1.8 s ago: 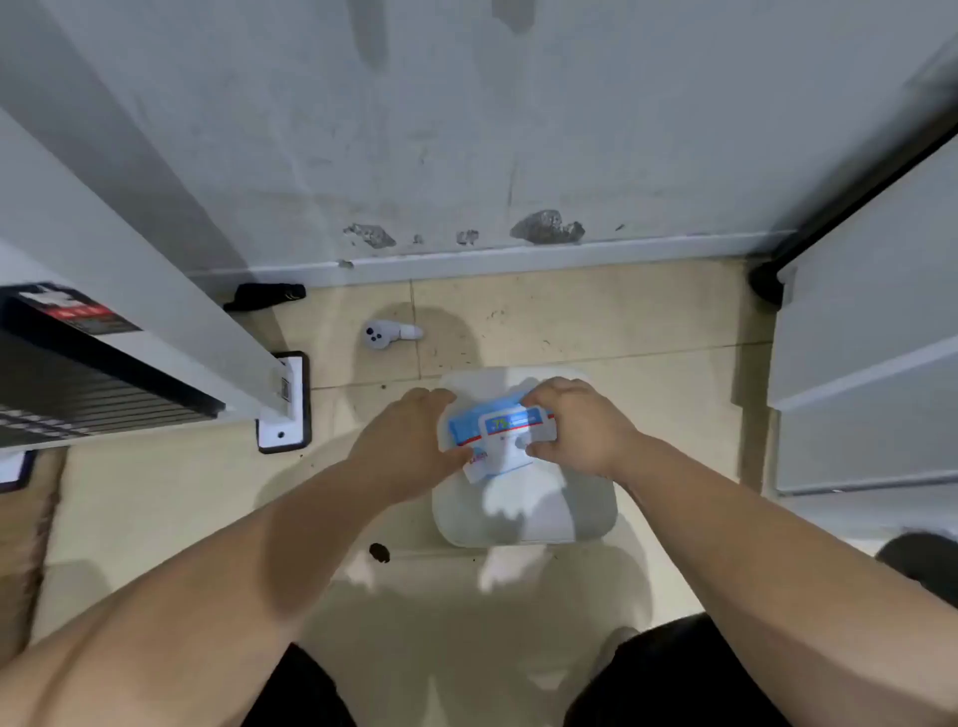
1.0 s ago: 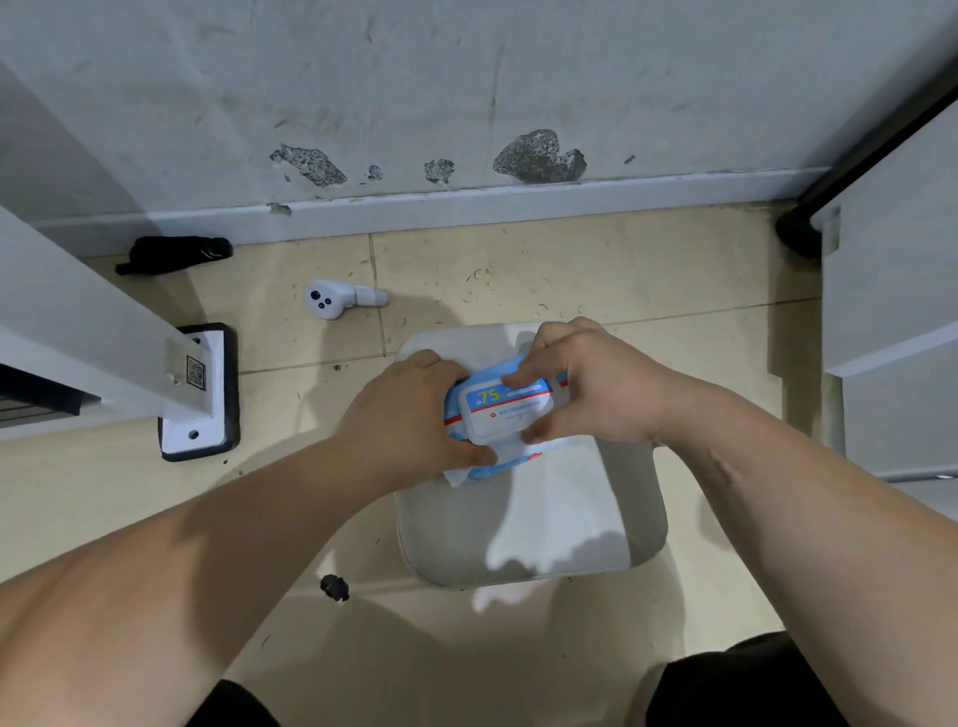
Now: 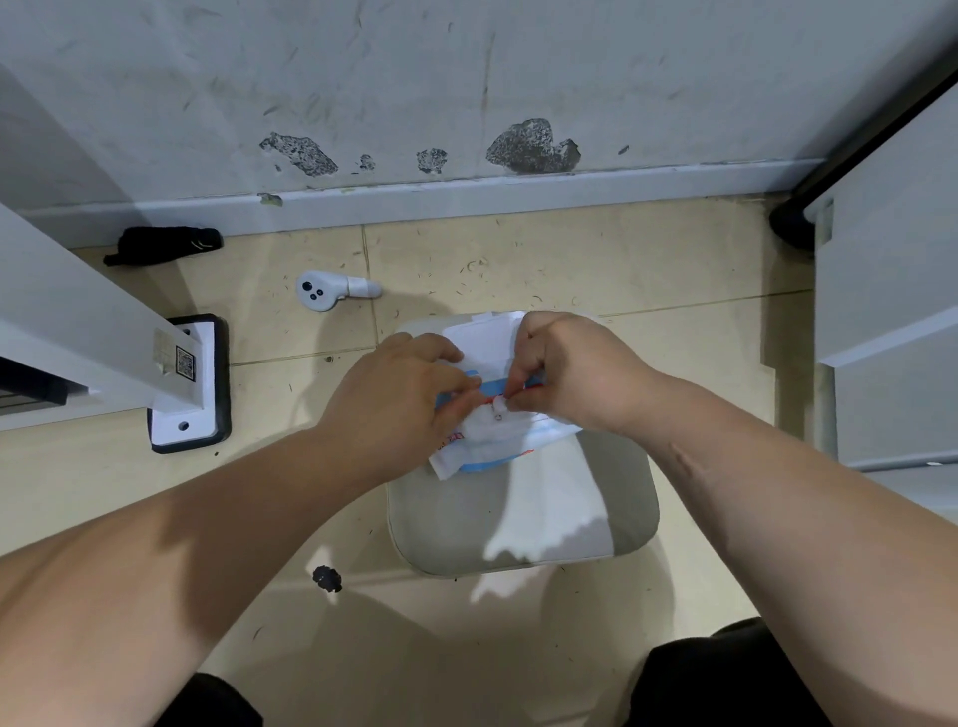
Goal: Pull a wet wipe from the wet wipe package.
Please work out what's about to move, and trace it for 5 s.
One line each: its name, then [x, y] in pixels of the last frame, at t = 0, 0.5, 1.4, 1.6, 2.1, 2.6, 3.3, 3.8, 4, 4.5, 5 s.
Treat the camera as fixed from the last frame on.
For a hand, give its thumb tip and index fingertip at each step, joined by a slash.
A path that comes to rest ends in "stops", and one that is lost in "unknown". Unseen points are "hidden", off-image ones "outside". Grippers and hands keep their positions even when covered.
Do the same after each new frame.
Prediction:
blue and white wet wipe package: [495, 415] [477, 426] [491, 418] [493, 415] [496, 416] [499, 418] [525, 421] [545, 418] [535, 406] [512, 347] [512, 347]
white wet wipe: hidden hidden hidden [514, 386] [524, 379] [578, 383] [596, 396] [597, 410] [577, 407] [510, 356] hidden
left hand: [482, 392]/[474, 390] [482, 419]/[475, 378] [479, 415]/[477, 372] [476, 413]/[476, 369] [475, 414]/[472, 368] [480, 410]/[460, 344] [470, 356]/[467, 295] [505, 362]/[524, 360] [482, 410]/[499, 414] [508, 351]/[508, 321] unknown
right hand: [504, 403]/[503, 398] [506, 394]/[521, 401] [509, 397]/[513, 394] [527, 367]/[534, 375] [521, 342]/[533, 355] [573, 338]/[568, 349] [590, 343]/[603, 358] [609, 383]/[590, 383] [579, 374]/[597, 380] [537, 320]/[559, 322] unknown

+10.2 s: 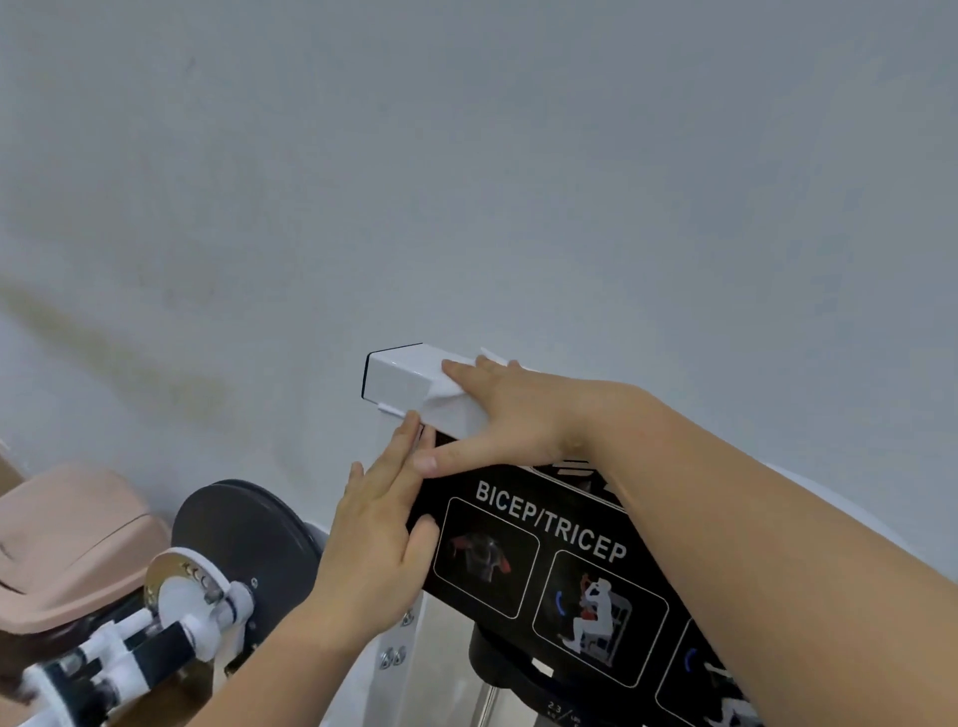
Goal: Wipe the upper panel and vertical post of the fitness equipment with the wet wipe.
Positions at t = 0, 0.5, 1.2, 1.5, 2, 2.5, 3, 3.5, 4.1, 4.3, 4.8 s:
white wet wipe: [461, 390] [402, 367] [429, 417] [438, 422] [420, 416] [419, 433] [479, 482] [541, 489] [622, 490] [630, 649] [657, 694]
left hand: [421, 514]/[436, 425] [410, 515]/[431, 422] [391, 575]/[381, 487] [385, 589]/[381, 496] [359, 590]/[374, 503] [347, 619]/[357, 537] [384, 605]/[368, 515] [419, 605]/[431, 505] [472, 628]/[475, 508] [510, 628]/[527, 514] [523, 626]/[529, 516]
right hand: [418, 466]/[443, 360] [366, 441]/[380, 342] [390, 540]/[397, 421] [417, 540]/[395, 428] [395, 530]/[385, 407] [388, 537]/[381, 422] [457, 586]/[448, 469] [522, 584]/[516, 469] [609, 596]/[600, 472] outside/[609, 638] outside/[645, 681]

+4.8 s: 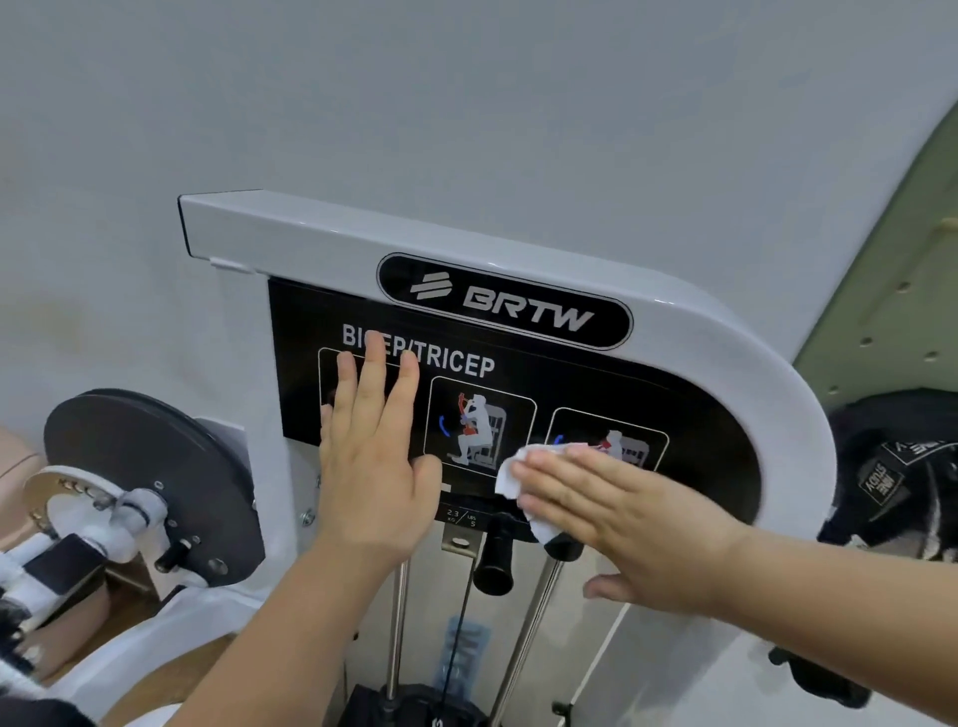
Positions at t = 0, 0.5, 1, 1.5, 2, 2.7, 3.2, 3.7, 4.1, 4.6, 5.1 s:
white wet wipe: [539, 483] [617, 529] [747, 484] [737, 432] [778, 438] [854, 490] [868, 495] [861, 512] [836, 507] [806, 550] [713, 584]
left hand: [413, 453]/[404, 352] [532, 487]/[548, 367] [689, 500]/[712, 370] [665, 487]/[744, 377] [721, 497]/[727, 376] [789, 504]/[810, 409] [764, 516]/[794, 409] [759, 522]/[795, 410] [726, 513]/[796, 409] [740, 524]/[797, 411] [697, 640]/[752, 530]
right hand: [578, 573]/[527, 474] [669, 619]/[619, 512] [728, 591]/[753, 465] [715, 548]/[744, 423] [742, 547]/[788, 421] [895, 572]/[818, 468] [929, 577]/[814, 462] [899, 594]/[802, 482] [896, 545]/[775, 471] [778, 668]/[799, 522] [711, 688]/[702, 593]

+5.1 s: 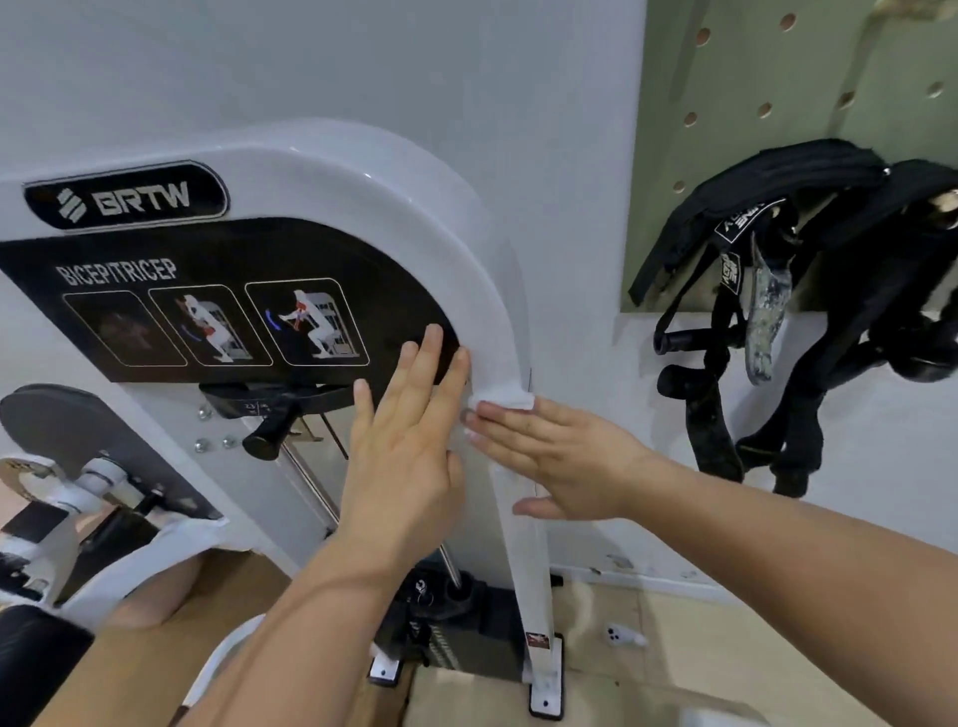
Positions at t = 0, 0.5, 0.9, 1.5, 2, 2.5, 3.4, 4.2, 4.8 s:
white wet wipe: [497, 408] [494, 438] [507, 449] [525, 461] [548, 479] [549, 497] [520, 477] [507, 485] [526, 525]
left hand: [436, 453]/[457, 345] [436, 497]/[439, 392] [494, 532]/[470, 453] [526, 527]/[494, 471] [515, 540]/[504, 484] [511, 525]/[500, 477] [500, 532]/[505, 482] [512, 570]/[503, 523] [530, 606]/[512, 551]
right hand: [509, 494]/[474, 417] [529, 507]/[487, 441] [540, 522]/[498, 463] [515, 506]/[530, 430] [548, 531]/[540, 434] [547, 552]/[541, 456] [500, 533]/[514, 453] [521, 531]/[491, 481] [503, 566]/[529, 500]

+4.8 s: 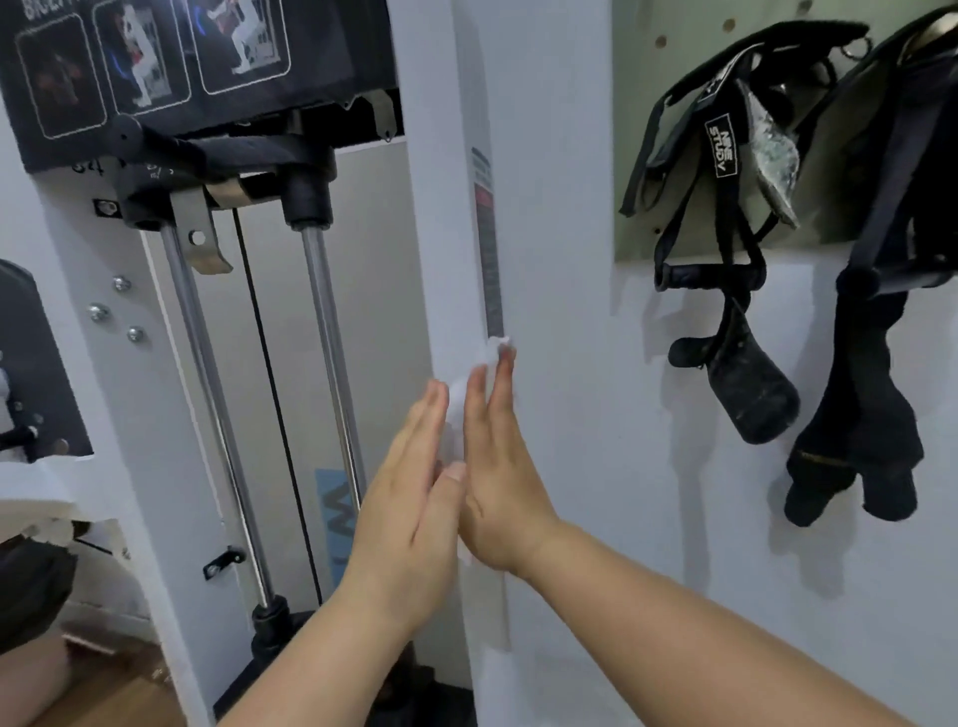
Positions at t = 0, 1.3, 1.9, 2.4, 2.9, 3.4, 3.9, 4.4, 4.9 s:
white wet wipe: [473, 393] [505, 428] [498, 440] [470, 477] [467, 566] [474, 701] outside [473, 485] [510, 518]
left hand: [454, 460]/[440, 383] [508, 533]/[488, 463] [446, 581]/[469, 535] [393, 587]/[458, 547] [395, 678]/[454, 644] outside/[442, 716] outside [429, 664]/[436, 589] [470, 562]/[452, 490]
right hand: [429, 446]/[483, 367] [503, 438]/[512, 410] [456, 518]/[496, 430] [469, 573]/[454, 483] [495, 648]/[454, 570] outside/[467, 702] outside [425, 553]/[485, 467] [494, 552]/[518, 498]

